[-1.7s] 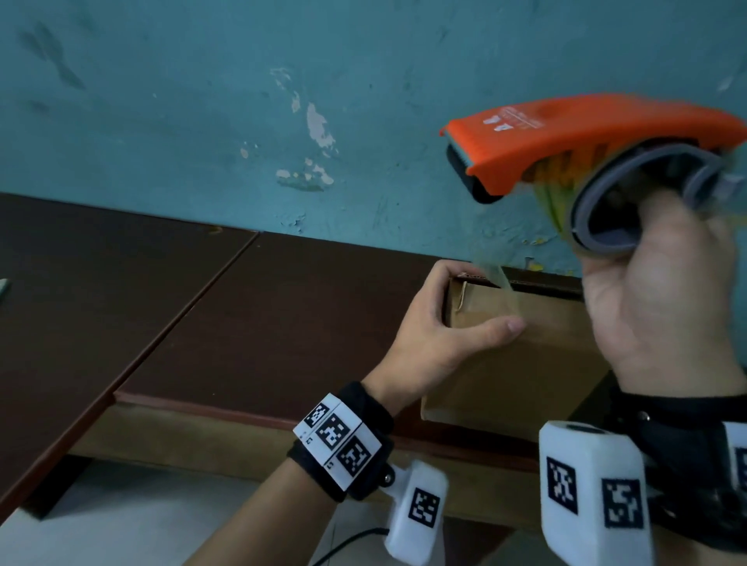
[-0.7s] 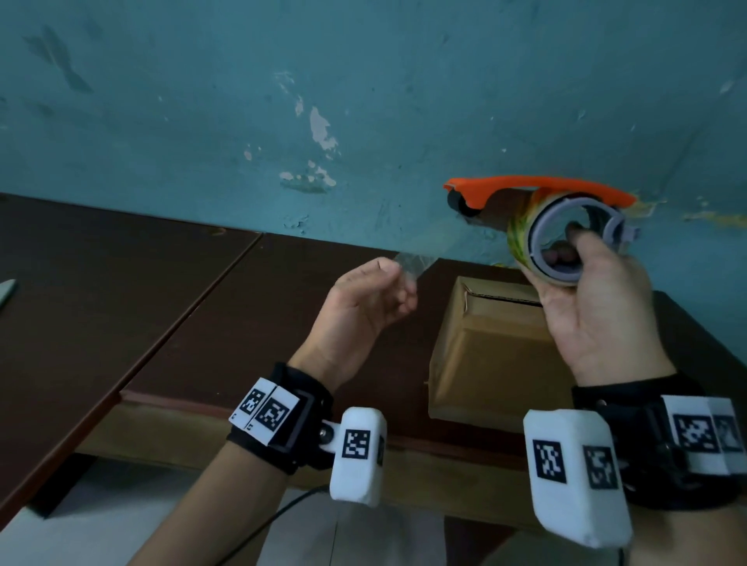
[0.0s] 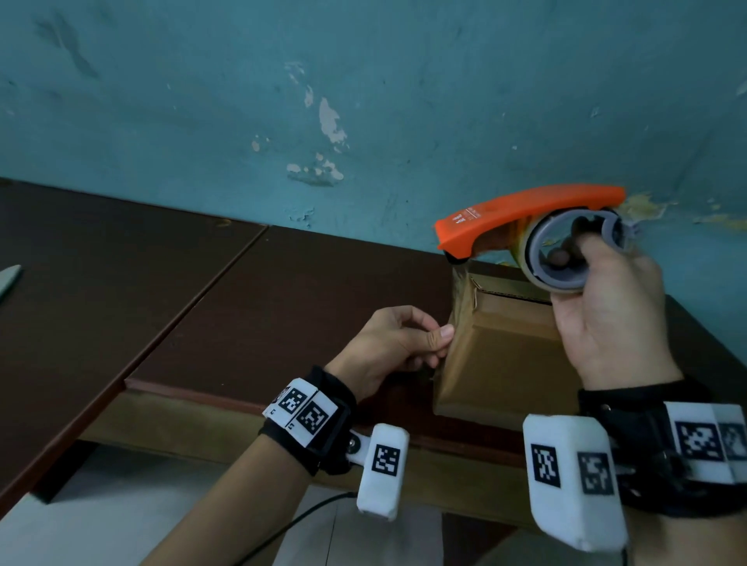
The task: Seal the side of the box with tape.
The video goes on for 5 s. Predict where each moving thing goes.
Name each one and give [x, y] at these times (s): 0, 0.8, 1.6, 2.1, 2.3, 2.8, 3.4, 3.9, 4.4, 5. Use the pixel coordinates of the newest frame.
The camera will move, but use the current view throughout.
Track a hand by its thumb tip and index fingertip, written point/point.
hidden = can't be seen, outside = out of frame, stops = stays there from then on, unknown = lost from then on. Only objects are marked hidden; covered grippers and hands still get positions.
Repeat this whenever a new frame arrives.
orange tape dispenser with roll: [543, 231] [542, 230] [543, 232] [592, 239] [590, 244] [592, 257] [592, 253] [583, 218] [599, 232] [620, 240]
brown cardboard box: [516, 351] [516, 351] [522, 347] [545, 353] stops
left hand: [451, 332]/[440, 329] [445, 343]/[434, 326] [528, 336]/[479, 269] [530, 326]/[477, 250] [523, 331]/[489, 262] [524, 316]/[479, 238] [522, 306]/[507, 242] [520, 307]/[492, 237] [516, 311]/[494, 275] [524, 310]/[496, 274]
right hand: [566, 236]/[572, 217] [570, 233]/[577, 212] [574, 235]/[578, 219] [626, 243]/[642, 232] [626, 246]/[620, 227] [641, 274]/[630, 216] [638, 254]/[634, 222] [577, 229]/[570, 232] [603, 256]/[593, 259] [631, 269]/[637, 259]

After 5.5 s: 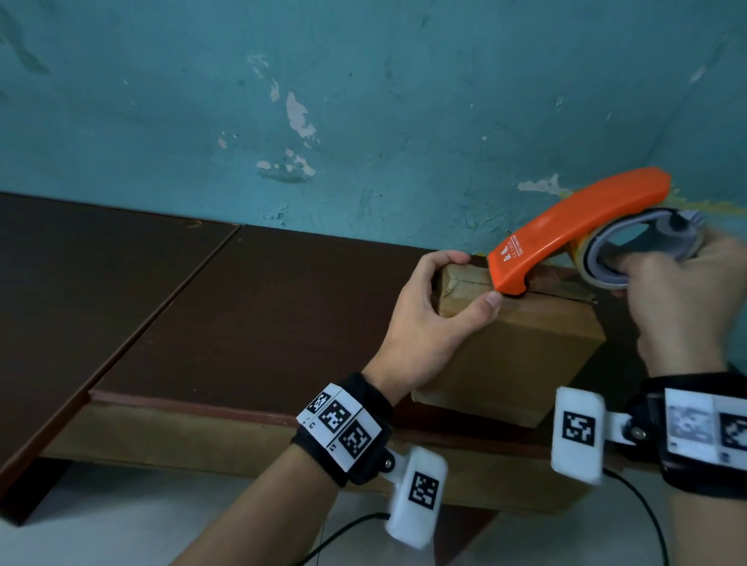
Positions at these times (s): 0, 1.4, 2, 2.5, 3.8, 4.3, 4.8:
orange tape dispenser with roll: [599, 229] [586, 218] [595, 224] [607, 231] hidden [637, 233] [628, 235]
brown cardboard box: [510, 344] [511, 343] [512, 341] [512, 341] [497, 339] stops
left hand: [497, 297]/[469, 263] [463, 279]/[499, 226] [514, 324]/[477, 262] [513, 324]/[481, 262] [491, 326]/[466, 262] [494, 323]/[468, 260] [484, 324]/[481, 259]
right hand: [603, 250]/[622, 242] [580, 235]/[574, 243] [604, 249]/[597, 242] [614, 252]/[627, 247] unknown

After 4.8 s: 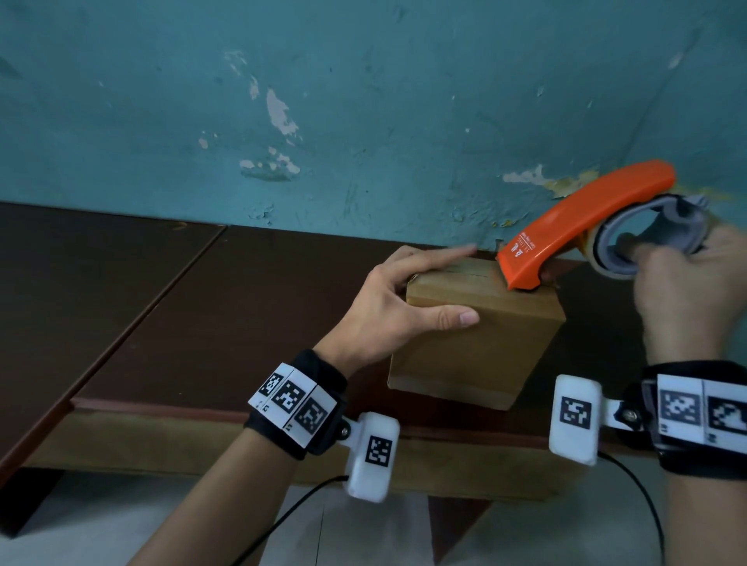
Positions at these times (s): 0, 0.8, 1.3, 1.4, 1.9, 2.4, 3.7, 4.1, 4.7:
orange tape dispenser with roll: [607, 223] [598, 222] [600, 215] [593, 210] [653, 217] [643, 221] [679, 228] [685, 232] [673, 233]
left hand: [467, 316]/[463, 252] [536, 311]/[475, 239] [537, 342]/[501, 225] [538, 345]/[499, 229] [537, 342]/[479, 271] [540, 345]/[512, 241] [526, 326]/[513, 257] [526, 328]/[513, 257] [520, 327]/[511, 266]
right hand: [619, 234]/[638, 221] [611, 236]/[628, 229] [588, 217]/[580, 229] [580, 223]/[570, 232] [662, 254]/[685, 249] [652, 229]/[670, 230] [679, 266]/[711, 273] [689, 266]/[715, 277] [684, 260]/[701, 269]

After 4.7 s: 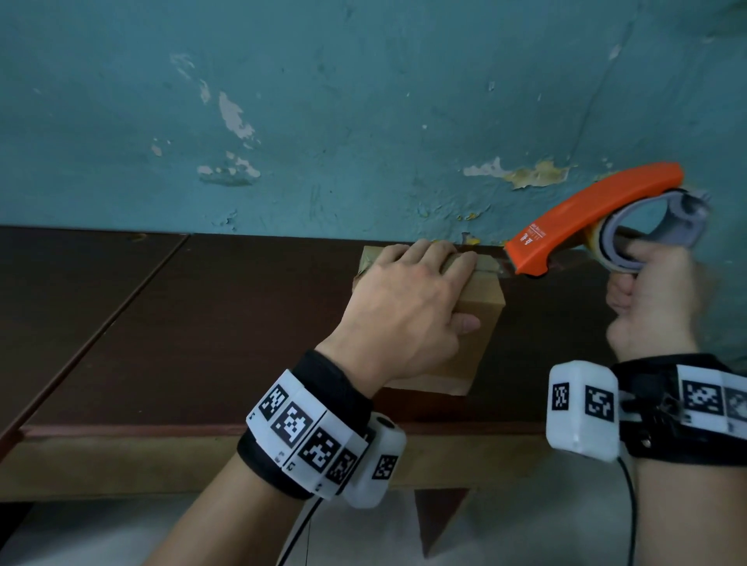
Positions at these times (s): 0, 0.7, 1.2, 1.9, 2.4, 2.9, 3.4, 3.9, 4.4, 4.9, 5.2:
orange tape dispenser with roll: [612, 217] [548, 220] [560, 221] [555, 220] [551, 222] [564, 229] [591, 237] [526, 263] [557, 256] [514, 265] [505, 255]
brown cardboard box: [428, 317] [359, 311] stops
left hand: [476, 317]/[466, 258] [446, 308]/[406, 249] [445, 296]/[417, 243] [444, 298]/[419, 239] [445, 297]/[419, 241] [445, 299]/[421, 243] [448, 300]/[424, 243] [455, 327]/[425, 236] stops
right hand: [623, 242]/[639, 250] [536, 235]/[541, 226] [544, 254]/[544, 240] [554, 252]/[556, 241] [559, 251]/[559, 242] [571, 255]/[570, 247] [600, 263]/[601, 256] [552, 282]/[542, 276] [580, 275]/[583, 254] [537, 279]/[542, 262] [518, 272]/[540, 201]

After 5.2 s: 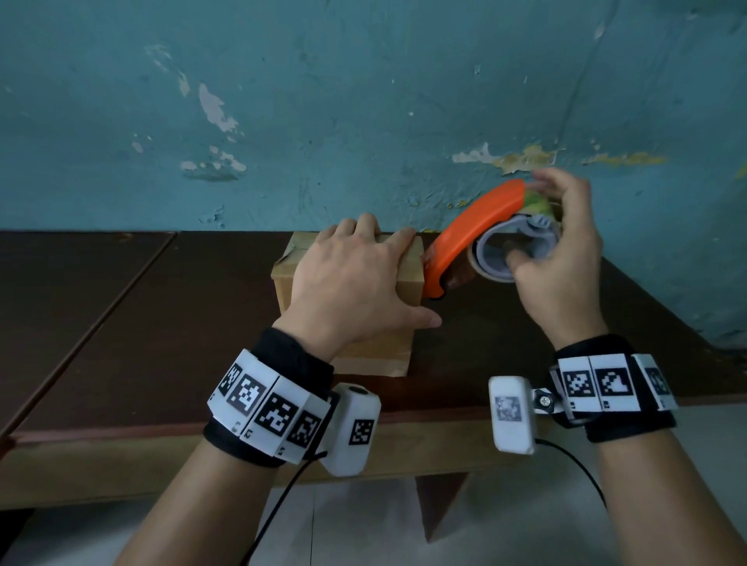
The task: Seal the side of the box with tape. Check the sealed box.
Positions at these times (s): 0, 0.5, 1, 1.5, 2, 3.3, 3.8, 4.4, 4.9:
orange tape dispenser with roll: [493, 236] [472, 238] [461, 252] [480, 254] [500, 295] stops
brown cardboard box: [350, 302] [352, 302] [352, 301] [352, 301] [351, 302] [330, 261] [339, 272] [369, 296] [372, 298]
left hand: [445, 316]/[412, 227] [444, 317]/[410, 232] [441, 317]/[405, 223] [443, 318]/[410, 222] [445, 320]/[412, 220] [318, 211]/[291, 176] [254, 258]/[288, 251] [271, 245]/[310, 238] [296, 250]/[332, 250]
right hand: [508, 257]/[528, 184] [500, 194]/[516, 180] [499, 209]/[521, 200] [481, 265]/[492, 228] [479, 242]/[487, 231] [442, 262]/[424, 265] [424, 241]/[381, 261] [438, 238]/[402, 240] [441, 239]/[425, 233]

